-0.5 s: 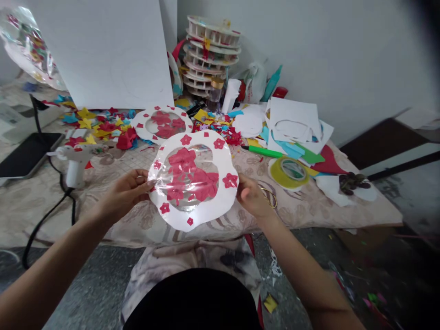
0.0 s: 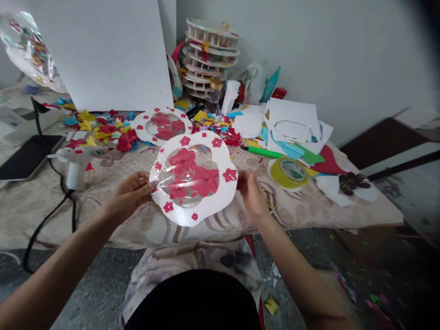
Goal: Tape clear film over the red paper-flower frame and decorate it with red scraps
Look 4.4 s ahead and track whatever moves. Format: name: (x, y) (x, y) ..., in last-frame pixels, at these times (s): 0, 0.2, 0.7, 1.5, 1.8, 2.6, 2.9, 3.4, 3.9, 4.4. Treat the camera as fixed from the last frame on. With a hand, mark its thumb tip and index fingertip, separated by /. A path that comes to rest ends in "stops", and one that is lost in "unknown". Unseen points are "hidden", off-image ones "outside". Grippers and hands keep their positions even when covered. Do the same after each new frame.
white paper frame with red flowers: (193, 178) (191, 176) (194, 181) (208, 182) (215, 176) (218, 175) (217, 176) (217, 176) (206, 180) (184, 186)
gold-handled scissors: (267, 196) (267, 196) (267, 196) (267, 196) (267, 196) (267, 196) (267, 196) (267, 196) (267, 196) (255, 191)
left hand: (159, 184)/(154, 179) (157, 184)/(151, 178) (159, 187)/(153, 181) (170, 184)/(164, 180) (155, 174)/(170, 178) (171, 183)/(173, 181) (162, 180)/(170, 182) (165, 182)/(171, 185) (158, 188)/(165, 193) (155, 187)/(154, 194)
right hand: (252, 173)/(232, 184) (248, 180)/(242, 197) (244, 184)/(235, 204) (245, 184)/(245, 198) (248, 183)/(245, 193) (248, 194)/(239, 195) (248, 193)/(240, 195) (247, 193)/(239, 194) (240, 189)/(233, 194) (260, 196)/(262, 189)

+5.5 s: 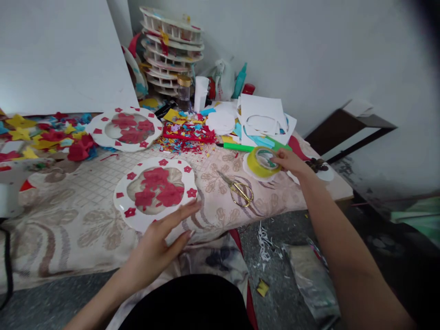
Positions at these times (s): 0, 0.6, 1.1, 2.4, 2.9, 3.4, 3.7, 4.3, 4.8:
yellowish roll of clear tape: (264, 162) (236, 167) (226, 170) (208, 224) (201, 200) (191, 193) (192, 190) (217, 203) (213, 199)
left hand: (192, 234)/(199, 206) (218, 191)/(226, 193) (207, 193)/(214, 199) (98, 246)/(86, 266) (109, 210)/(97, 220) (117, 204)/(111, 209) (114, 206)/(103, 212) (111, 243)/(110, 254) (112, 242)/(109, 253)
right hand: (269, 160)/(275, 158) (241, 174)/(243, 169) (230, 180)/(235, 173) (233, 215)/(217, 213) (227, 205)/(208, 193) (218, 199)/(196, 194) (218, 199)/(198, 191) (243, 206)/(223, 184) (232, 204)/(217, 188)

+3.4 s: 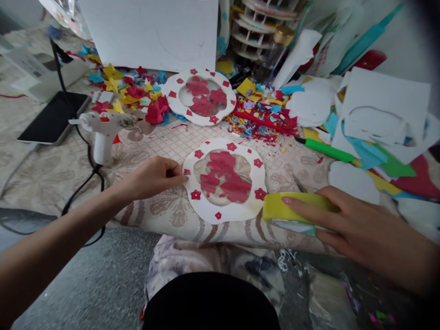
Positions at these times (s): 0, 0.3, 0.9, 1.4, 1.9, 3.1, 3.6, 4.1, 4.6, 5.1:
yellowish roll of clear tape: (300, 211) (302, 209) (327, 237) (322, 228) (327, 244) (312, 219) (307, 215) (308, 217) (308, 221) (315, 239)
left hand: (186, 181)/(180, 185) (185, 183)/(174, 187) (188, 230)/(184, 239) (185, 226)/(180, 234) (184, 235)/(179, 244) (192, 195)/(187, 202) (191, 197)/(185, 205) (192, 199)/(185, 207) (191, 199)/(188, 203) (190, 202)/(188, 205)
right hand: (318, 224)/(284, 204) (319, 225)/(288, 202) (348, 244)/(333, 207) (329, 234)/(321, 209) (337, 244)/(337, 224) (321, 228)/(300, 203) (313, 227)/(293, 202) (314, 228)/(293, 203) (316, 231)/(294, 209) (327, 247)/(317, 228)

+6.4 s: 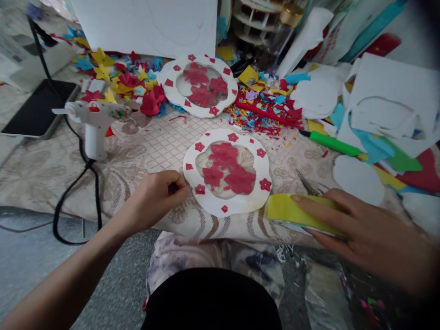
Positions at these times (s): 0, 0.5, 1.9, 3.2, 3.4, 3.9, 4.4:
yellowish roll of clear tape: (305, 214) (305, 214) (305, 215) (312, 218) (318, 220) (336, 220) (342, 221)
left hand: (188, 191)/(183, 198) (188, 191)/(184, 196) (225, 231)/(213, 224) (258, 244)/(256, 221) (259, 242)/(255, 222) (259, 243)/(251, 224) (295, 234)/(307, 198)
right hand: (319, 228)/(293, 203) (318, 227)/(292, 201) (310, 228)/(291, 201) (310, 229)/(295, 192) (318, 229)/(315, 185) (332, 228)/(317, 193) (345, 240)/(334, 187)

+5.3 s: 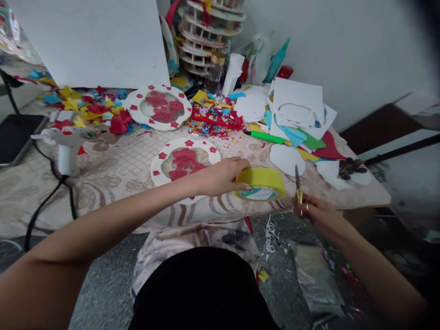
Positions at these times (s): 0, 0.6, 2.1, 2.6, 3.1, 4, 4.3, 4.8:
white paper frame with red flowers: (186, 167) (186, 167) (186, 167) (186, 167) (186, 167) (189, 167) (181, 152) (179, 150)
yellowish roll of clear tape: (260, 183) (260, 183) (263, 172) (296, 154) (291, 155) stops
gold-handled scissors: (299, 193) (229, 240) (229, 213) (230, 212) (232, 212) (229, 214) (236, 213) (246, 175)
left hand: (248, 188)/(249, 176) (252, 184)/(250, 175) (255, 170)/(251, 164) (286, 141)/(283, 150) (283, 137)/(275, 131) (162, 163)/(162, 163) (154, 156)/(153, 155) (146, 153)/(146, 153)
right hand: (292, 204)/(290, 201) (234, 252)/(222, 254) (226, 212)/(222, 227) (225, 210)/(222, 226) (227, 211)/(223, 226) (226, 213)/(222, 228) (234, 214)/(232, 227) (252, 180)/(252, 177)

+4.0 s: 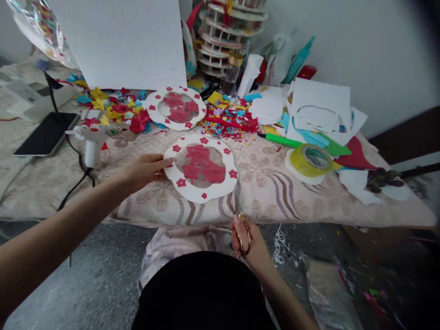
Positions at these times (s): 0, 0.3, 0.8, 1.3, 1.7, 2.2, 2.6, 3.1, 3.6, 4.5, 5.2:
white paper frame with red flowers: (201, 167) (194, 152) (192, 150) (200, 153) (208, 154) (206, 154) (208, 158) (204, 154) (204, 153) (202, 151) (225, 150)
gold-handled scissors: (239, 218) (247, 218) (260, 179) (261, 182) (263, 186) stops
left hand: (175, 161)/(175, 162) (168, 154)/(167, 153) (162, 152)/(161, 151) (168, 153)/(169, 152) (171, 155)/(174, 155) (170, 156)/(173, 156) (171, 158)/(175, 158) (169, 154)/(172, 154) (169, 152)/(173, 154) (168, 154)/(170, 155) (170, 151)/(180, 158)
right hand: (235, 217)/(231, 232) (244, 219)/(241, 232) (265, 184)/(265, 181) (246, 170)/(239, 185) (246, 184)/(236, 180) (271, 181)/(238, 182) (234, 203)/(233, 193) (244, 201)/(250, 169) (225, 197)/(247, 166) (235, 179)/(230, 193) (246, 177)/(242, 196)

